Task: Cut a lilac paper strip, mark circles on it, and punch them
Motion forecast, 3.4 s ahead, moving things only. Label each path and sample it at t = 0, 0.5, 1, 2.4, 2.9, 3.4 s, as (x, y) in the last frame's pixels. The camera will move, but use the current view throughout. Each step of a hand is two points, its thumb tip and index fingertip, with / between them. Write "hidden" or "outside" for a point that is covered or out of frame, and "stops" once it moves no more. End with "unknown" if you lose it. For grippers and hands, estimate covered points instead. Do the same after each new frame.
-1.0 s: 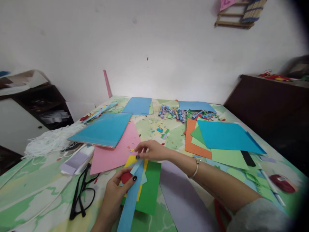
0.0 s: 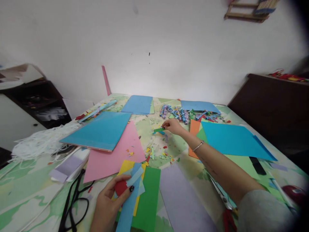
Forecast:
stack of green, yellow and red paper pieces: (141, 193) (140, 192) (144, 197) (226, 146) stops
plain light blue paper strip: (129, 200) (129, 200) (128, 216) (223, 152) stops
small dark green paper strip: (158, 130) (157, 132) (124, 179) hidden hidden hidden
pack of paper with glossy blue top: (100, 130) (100, 130) (100, 130) (103, 130) (106, 118) (104, 120)
pink paper sheet: (117, 155) (117, 155) (117, 155) (117, 155) (117, 155) (124, 144)
left hand: (133, 185)/(128, 179) (132, 186)/(129, 174) (129, 183)/(131, 177) (98, 146)/(106, 140) (97, 131)/(96, 125) (97, 132)/(95, 127)
right hand: (162, 129)/(162, 127) (160, 130)/(161, 128) (136, 179)/(135, 177) unknown

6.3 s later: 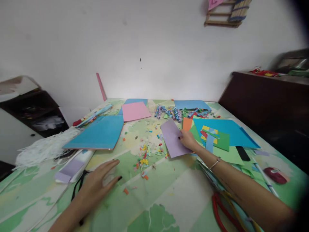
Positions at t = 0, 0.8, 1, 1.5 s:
lilac paper sheet: (174, 138) (187, 142) (191, 149) (142, 156)
light green paper scrap: hidden (104, 198) (101, 199) (99, 209)
left hand: (119, 175)/(119, 161) (109, 200)/(107, 202) (103, 204)/(102, 199) (99, 215)/(98, 208)
right hand: (174, 138)/(176, 134) (195, 139)/(192, 137) (199, 146)/(196, 144) (152, 153)/(148, 150)

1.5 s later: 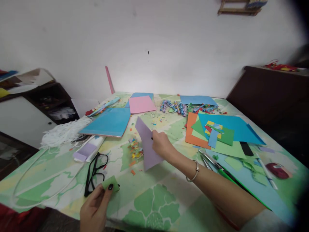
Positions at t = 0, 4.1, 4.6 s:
lilac paper sheet: (147, 144) (153, 132) (154, 133)
right hand: (157, 142)/(153, 139) (147, 126)/(149, 122) unknown

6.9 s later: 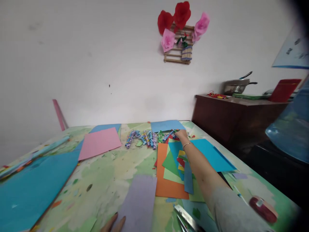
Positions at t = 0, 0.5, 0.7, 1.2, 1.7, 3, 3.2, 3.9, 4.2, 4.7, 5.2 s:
lilac paper sheet: (135, 220) (135, 217) (122, 213) (104, 186) (119, 194) (113, 195) (117, 195) (112, 200) (111, 203) stops
blue strip with colourful paper decorations: (175, 133) (178, 135) (180, 135) (147, 215) (142, 202) (143, 197) (138, 199) (131, 203) (128, 205) stops

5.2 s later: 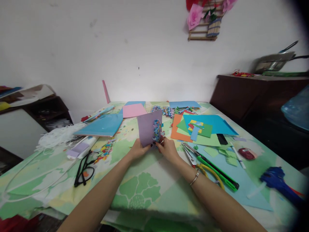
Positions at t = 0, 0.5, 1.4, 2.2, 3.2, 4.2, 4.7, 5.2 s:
lilac paper sheet: (149, 129) (146, 128) (151, 134) (155, 141) (155, 163) (155, 158) stops
blue strip with colourful paper decorations: (157, 131) (160, 129) (201, 122) stops
left hand: (154, 145)/(154, 138) (152, 141)/(151, 137) (151, 145)/(150, 138) (147, 140)/(149, 132) (150, 181)/(155, 182) (151, 176)/(147, 183) (150, 174)/(148, 178) (150, 173)/(147, 178)
right hand: (156, 143)/(158, 145) (158, 141)/(160, 145) (170, 111)/(168, 103) (171, 139)/(172, 130) (169, 184)/(163, 179) (166, 170)/(171, 175) stops

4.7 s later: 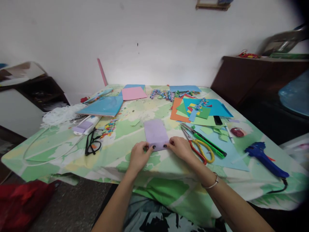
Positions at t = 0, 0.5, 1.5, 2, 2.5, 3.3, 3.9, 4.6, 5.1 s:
lilac paper sheet: (156, 135) (155, 135) (154, 137) (153, 137) (153, 136) (152, 135) (152, 137) stops
left hand: (151, 147)/(150, 150) (151, 146)/(149, 151) (150, 153)/(151, 148) (149, 155)/(154, 145) (149, 155)/(155, 148) (168, 172)/(162, 148) (158, 175)/(160, 153) stops
right hand: (166, 144)/(170, 147) (166, 145)/(171, 147) (164, 144)/(171, 147) (165, 144)/(170, 148) (165, 143)/(170, 147) (166, 143)/(171, 146) (167, 146)/(170, 144) (159, 149)/(161, 148) (165, 145)/(166, 143)

